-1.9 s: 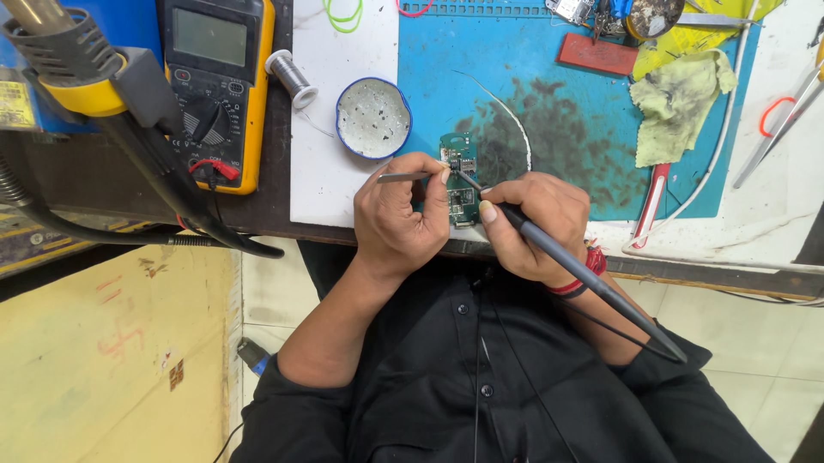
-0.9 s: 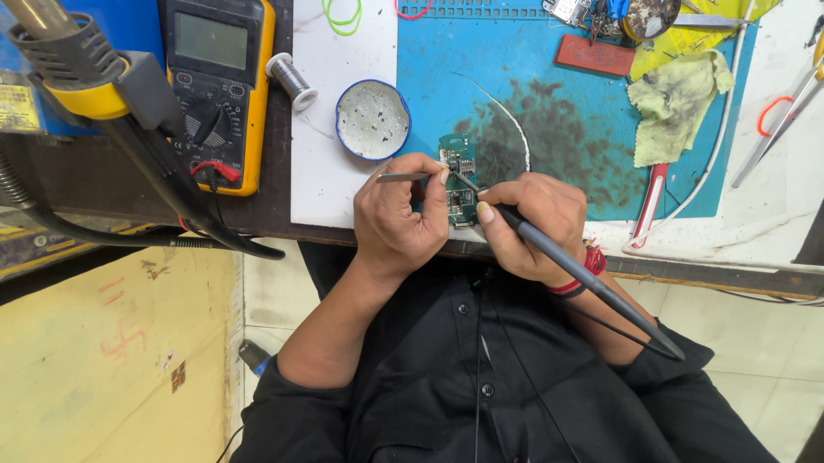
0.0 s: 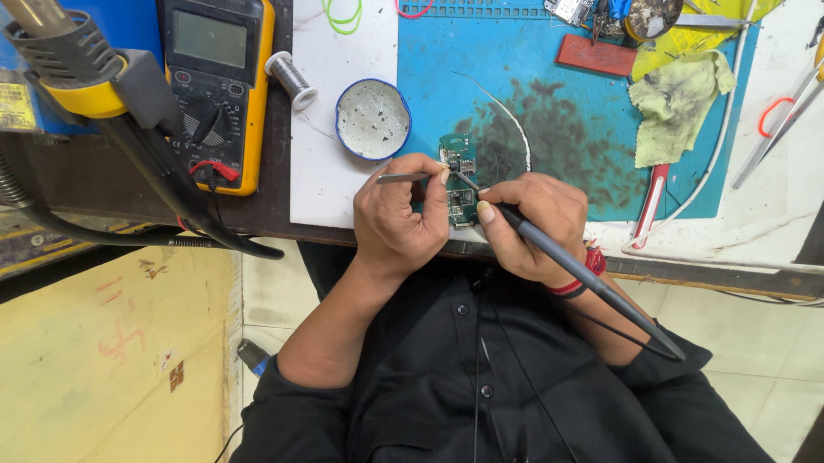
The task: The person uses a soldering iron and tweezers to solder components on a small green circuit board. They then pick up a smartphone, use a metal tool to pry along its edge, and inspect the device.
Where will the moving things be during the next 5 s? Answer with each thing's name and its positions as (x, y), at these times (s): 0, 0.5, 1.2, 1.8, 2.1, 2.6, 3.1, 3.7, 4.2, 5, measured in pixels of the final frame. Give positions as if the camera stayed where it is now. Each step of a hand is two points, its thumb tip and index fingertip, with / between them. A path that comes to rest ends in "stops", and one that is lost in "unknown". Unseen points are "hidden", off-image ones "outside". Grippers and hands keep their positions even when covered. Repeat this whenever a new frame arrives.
soldering iron: (547, 244) (545, 249) (499, 276) (534, 317) (545, 293) (569, 290) (548, 273) (544, 274) (548, 275) (551, 276)
silver metal tweezers: (409, 176) (408, 180) (359, 238) (389, 265) (394, 250) (410, 211) (406, 200) stops
small green circuit board: (460, 179) (460, 179) (455, 198) (461, 161) (459, 146) stops
left hand: (444, 172)/(435, 170) (440, 176)/(434, 174) (413, 235)/(398, 227) (437, 254)/(421, 245) (440, 239)/(424, 231) (447, 203)/(438, 196) (442, 191)/(433, 187) stops
right hand: (483, 204)/(492, 197) (481, 207)/(490, 202) (457, 281)/(488, 222) (506, 276)/(514, 254) (503, 259)/(546, 220) (502, 241)/(515, 234) (483, 230)/(496, 221) stops

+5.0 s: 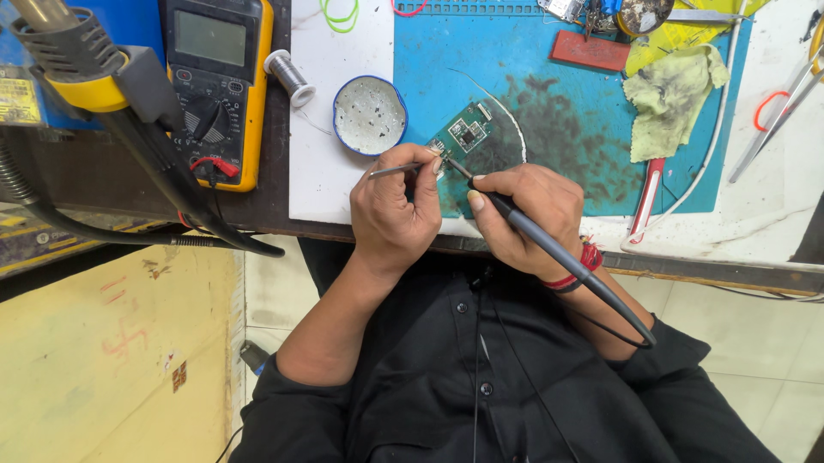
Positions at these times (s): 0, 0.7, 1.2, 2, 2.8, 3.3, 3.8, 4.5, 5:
soldering iron: (534, 233) (536, 233) (531, 235) (540, 239) (419, 319) hidden hidden hidden hidden
silver metal tweezers: (402, 167) (403, 168) (399, 172) (398, 170) (230, 311) outside (239, 346) (529, 206) (522, 251)
black and yellow hot air gun: (95, 93) (95, 93) (95, 93) (95, 93) (95, 93) (95, 93) (95, 93) (118, 98) outside
left hand: (435, 159)/(427, 155) (438, 159)/(429, 154) (433, 161)/(424, 157) (431, 162)/(422, 158) (291, 300)/(275, 295) (221, 462)/(188, 462) (276, 351)/(267, 332) (194, 278)/(134, 277) (149, 274)/(107, 259)
right hand: (474, 195)/(483, 184) (476, 195)/(485, 184) (470, 197)/(479, 187) (476, 195)/(485, 187) (315, 258)/(345, 255) unknown

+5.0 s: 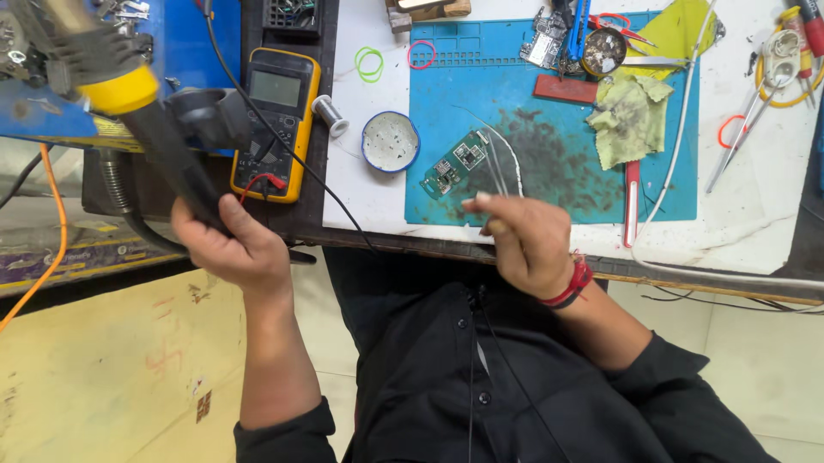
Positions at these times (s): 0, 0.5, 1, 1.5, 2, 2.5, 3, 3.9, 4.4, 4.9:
silver metal tweezers: (497, 174) (449, 187) (468, 133) (484, 85) (493, 94) (502, 128) (474, 133) stops
small green circuit board: (457, 162) (457, 162) (457, 162) (451, 163) (438, 126) stops
black and yellow hot air gun: (125, 93) (473, 172) (414, 178) (351, 101) (396, 71) (413, 93) (418, 98) (415, 98) (407, 90) (407, 96)
left hand: (230, 197)/(201, 191) (410, 288)/(391, 267) (377, 258)/(361, 204) (277, 81)/(270, 66) outside outside outside outside/(376, 3) outside outside
right hand: (489, 214)/(480, 197) (446, 218)/(430, 202) (429, 219)/(432, 202) (441, 160)/(461, 101) (460, 131)/(476, 83) (479, 117)/(478, 105) (452, 135)/(454, 117) (443, 133)/(444, 117) (443, 130)/(444, 113) (446, 130)/(451, 119)

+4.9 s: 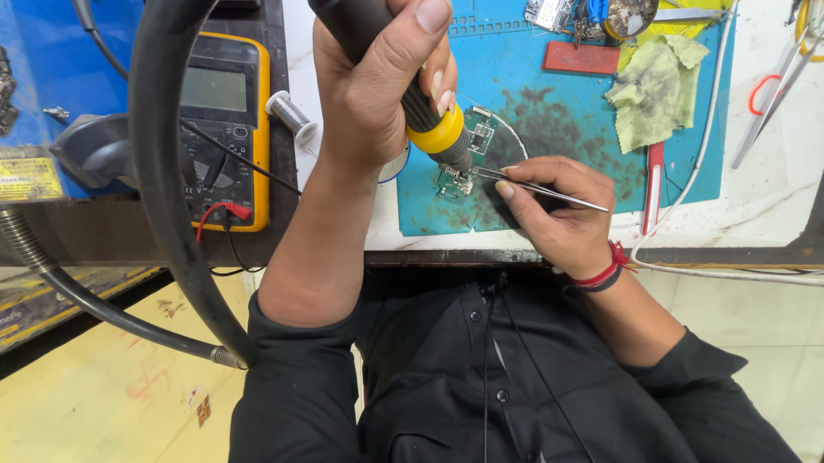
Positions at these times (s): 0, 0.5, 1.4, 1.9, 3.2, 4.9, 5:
silver metal tweezers: (541, 189) (541, 189) (538, 191) (579, 187) (634, 76) stops
long pointed metal tweezers: (765, 112) (765, 112) (765, 112) (765, 112) (752, 200) hidden hidden
right hand: (506, 185)/(514, 172) (510, 183)/(517, 173) (507, 186)/(512, 176) (534, 170)/(540, 155) (718, 179)/(733, 176) unknown

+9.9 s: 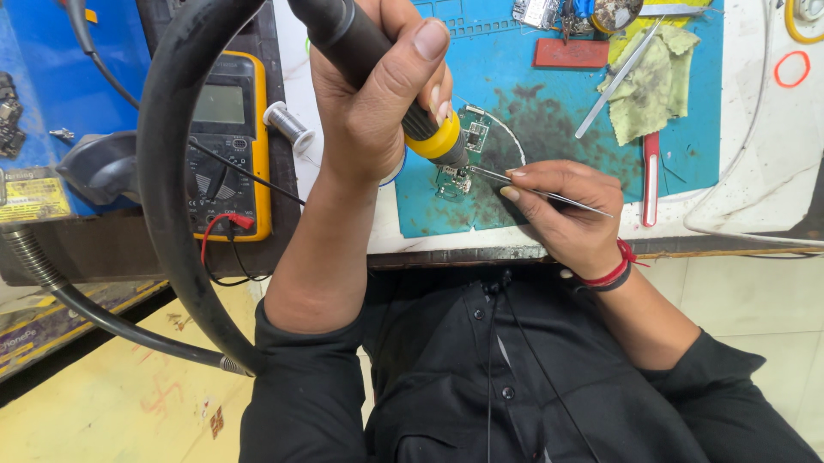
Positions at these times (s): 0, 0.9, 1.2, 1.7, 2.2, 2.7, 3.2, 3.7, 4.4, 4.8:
long pointed metal tweezers: hidden (623, 204) (647, 206) (686, 237) (696, 227) (685, 217) (626, 260) (588, 233) stops
black and yellow hot air gun: (415, 116) (382, 161) (303, 265) (115, 165) (153, 182) (147, 176) stops
round blue tub with white inside: (394, 171) (394, 171) (394, 171) (394, 171) (394, 171) (394, 167) (458, 190) (465, 188) stops
left hand: (432, 38)/(416, 71) (267, 197)/(335, 196) outside/(260, 399) (123, 434)/(167, 317) (205, 366)/(267, 311) (463, 231)/(385, 202) (527, 242)/(466, 209) (521, 222)/(464, 190) stops

